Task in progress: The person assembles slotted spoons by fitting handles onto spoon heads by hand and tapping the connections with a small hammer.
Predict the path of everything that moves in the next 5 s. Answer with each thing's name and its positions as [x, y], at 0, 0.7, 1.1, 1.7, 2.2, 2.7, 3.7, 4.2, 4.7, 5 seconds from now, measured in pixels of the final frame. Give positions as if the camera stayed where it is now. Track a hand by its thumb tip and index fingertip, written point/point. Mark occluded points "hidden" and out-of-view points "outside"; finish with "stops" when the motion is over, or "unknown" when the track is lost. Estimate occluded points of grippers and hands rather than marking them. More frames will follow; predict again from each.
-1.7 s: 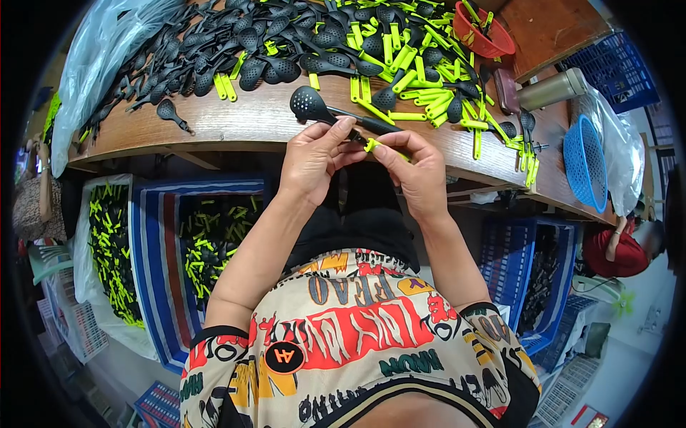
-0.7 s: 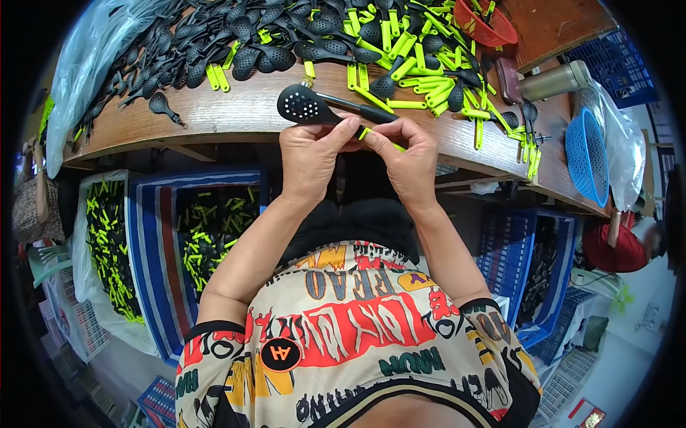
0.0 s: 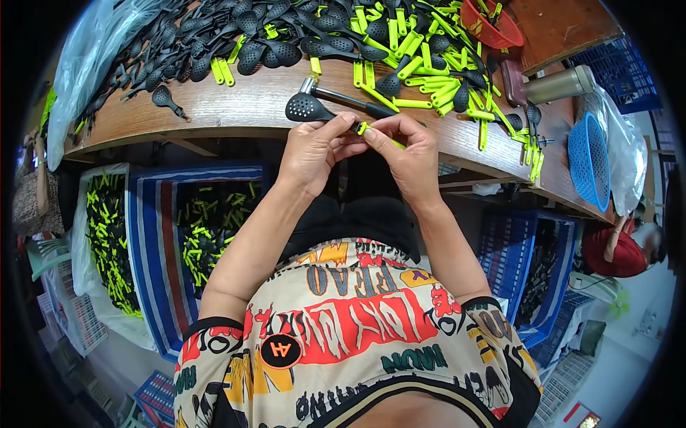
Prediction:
left hand: [347, 114]/[356, 119] [348, 122]/[353, 120] [348, 120]/[355, 122] [350, 122]/[356, 124] [352, 126]/[357, 125] [353, 120]/[358, 123] [343, 121]/[349, 125] [351, 129]/[355, 130] [352, 128]/[356, 129] [345, 119]/[351, 125]
right hand: [369, 132]/[371, 133] [361, 137]/[369, 138] [367, 136]/[370, 136] [368, 139]/[374, 139] [365, 143]/[369, 143] [369, 137]/[372, 136] [358, 138]/[362, 138] [361, 145]/[368, 147] [367, 145]/[375, 147] [378, 139]/[375, 139]

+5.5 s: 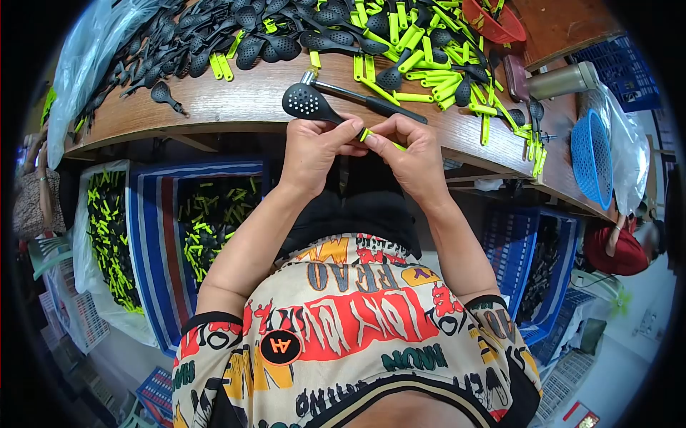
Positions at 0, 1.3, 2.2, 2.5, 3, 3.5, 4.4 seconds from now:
black slotted spoon head: [308, 104] [311, 100] [293, 97] [284, 97] [275, 102] [266, 101] [275, 96]
lime green handle piece: [385, 142] [382, 139] [374, 129] [364, 126] [363, 118] [362, 62] [362, 62]
left hand: [357, 119]/[362, 123] [350, 111]/[361, 122] [340, 108]/[354, 113] [328, 103]/[341, 108] [325, 100]/[338, 102] [300, 92]/[315, 96] [311, 94]/[323, 102]
right hand: [369, 138]/[371, 139] [378, 136]/[376, 139] [363, 123]/[365, 126] [350, 117]/[353, 117] [351, 110]/[354, 109] [374, 9]/[377, 10] outside

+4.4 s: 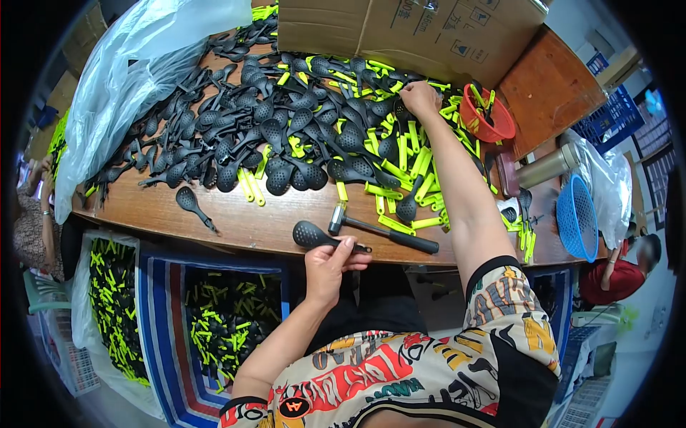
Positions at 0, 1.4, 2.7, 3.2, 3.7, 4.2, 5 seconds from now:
black slotted spoon head: [315, 236] [316, 235] [289, 235] [318, 240] [323, 244] [333, 242] [332, 253]
lime green handle piece: hidden [334, 79] [371, 238] [387, 258] [393, 260] [390, 267] [386, 276]
left hand: [349, 238]/[358, 242] [349, 241]/[357, 241] [317, 229]/[332, 225] [359, 243]/[363, 244] [370, 250]/[373, 250] [369, 250]/[375, 249] [367, 263]/[374, 260]
right hand: [405, 93]/[404, 92] [336, 81]/[337, 78] [367, 239]/[363, 232] [375, 254]/[378, 253] [380, 256]/[385, 254] [391, 257]/[386, 258] [385, 268]/[382, 268]

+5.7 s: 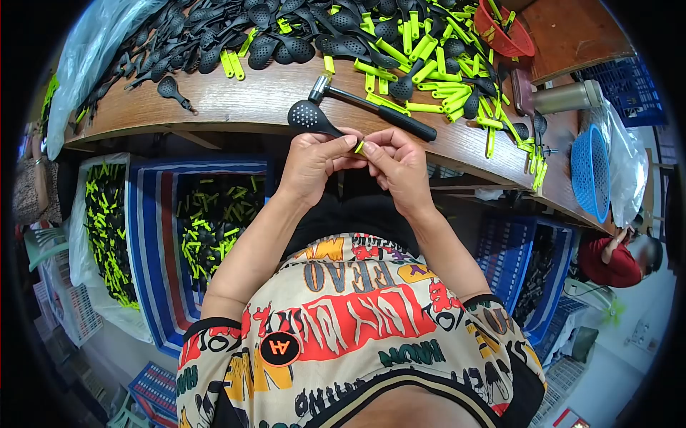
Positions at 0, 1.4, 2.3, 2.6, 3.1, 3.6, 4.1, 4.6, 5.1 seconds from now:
black slotted spoon head: [310, 119] [305, 112] [299, 106] [293, 107] [308, 89] [303, 90] [300, 90] [297, 99] [297, 100]
lime green handle piece: [370, 153] [374, 151] [367, 137] [369, 130] [375, 141] [373, 138] [377, 133] [374, 128] [376, 136]
lime green handle piece: [387, 104] [387, 104] [383, 100] [379, 88] [370, 119] [372, 125] [381, 123] [378, 122] [389, 130]
left hand: [352, 138]/[359, 137] [346, 129]/[350, 126] [336, 118]/[343, 119] [336, 114]/[341, 113] [344, 115]/[347, 107] [344, 114]/[350, 109] [341, 111]/[350, 101] [344, 115]/[347, 104] [351, 120]/[350, 108]
right hand: [367, 143]/[366, 145] [367, 146]/[372, 147] [388, 94]/[390, 89] [390, 87]/[393, 87] [374, 132]/[372, 118] [374, 134]/[371, 117] [391, 120]/[393, 121] [384, 118]/[387, 117] [377, 130]/[377, 122]

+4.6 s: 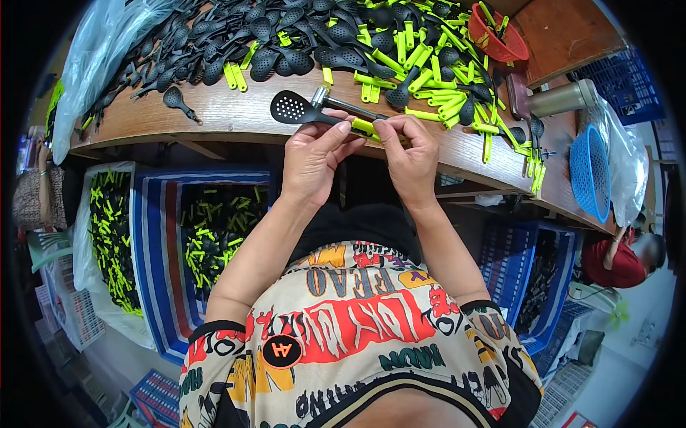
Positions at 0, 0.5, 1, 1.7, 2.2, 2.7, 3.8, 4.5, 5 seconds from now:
black slotted spoon head: [296, 109] [296, 110] [296, 112] [295, 118] [283, 113] [274, 117] [276, 130] [255, 155] [255, 160]
lime green handle piece: [370, 136] [372, 143] [372, 142] [375, 144] [372, 143] [361, 156] [348, 167] [327, 143] [323, 136]
lime green handle piece: [371, 128] [381, 135] [382, 124] [374, 140] [371, 140] [361, 153] [348, 164] [327, 141] [323, 135]
small hammer with black grip: [369, 114] [369, 114] [369, 114] [369, 114] [369, 114] [369, 114] [369, 114] [370, 117] [382, 149]
left hand: [341, 124]/[344, 113] [347, 128]/[347, 117] [344, 127]/[346, 119] [346, 130]/[347, 118] [345, 135]/[341, 117] [334, 145]/[327, 123] [328, 155]/[329, 144] [304, 143]/[301, 139] [299, 142]/[294, 137]
right hand: [379, 126]/[383, 125] [372, 137]/[373, 130] [386, 127]/[382, 121] [369, 140]/[372, 136] [369, 141]/[374, 142] [358, 155]/[362, 154] [352, 172]/[352, 173] [391, 129]/[398, 117] [401, 183]/[402, 171]

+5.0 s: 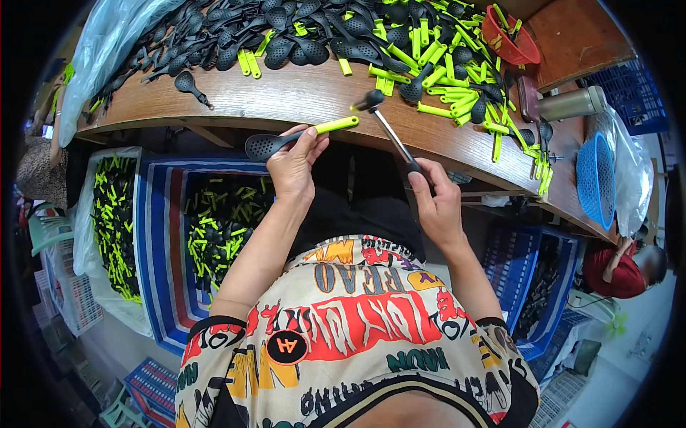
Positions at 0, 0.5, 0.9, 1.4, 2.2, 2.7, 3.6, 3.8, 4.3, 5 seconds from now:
black slotted spoon head: [266, 146] [267, 144] [276, 148] [280, 151] [299, 165] [292, 147] [287, 141] [287, 142] [287, 143] [280, 147]
lime green handle piece: [337, 125] [338, 125] [340, 123] [341, 122] [372, 156] [361, 137] [350, 114] [350, 115] [348, 114] [342, 114]
lime green handle piece: [337, 124] [338, 124] [340, 122] [341, 121] [372, 155] [361, 135] [350, 113] [349, 114] [348, 113] [342, 113]
small hammer with black grip: [396, 140] [398, 146] [380, 149] [369, 155] [410, 112] [397, 92] [369, 144] [366, 144] [374, 139] [390, 129]
left hand: [312, 129]/[307, 125] [312, 128]/[308, 125] [321, 129]/[317, 125] [310, 130]/[313, 131] [334, 162]/[335, 148] [320, 139]/[326, 134] [315, 128]/[317, 126] [315, 128]/[317, 126] [313, 127]/[315, 126] [307, 128]/[308, 126]
right hand: [413, 174]/[414, 163] [407, 181]/[414, 164] [395, 180]/[399, 164] [384, 188]/[392, 167] [401, 143]/[394, 148] [383, 129]/[387, 125] [392, 175]/[398, 160] [387, 179]/[392, 163] [390, 173]/[395, 156] [400, 168]/[407, 153]

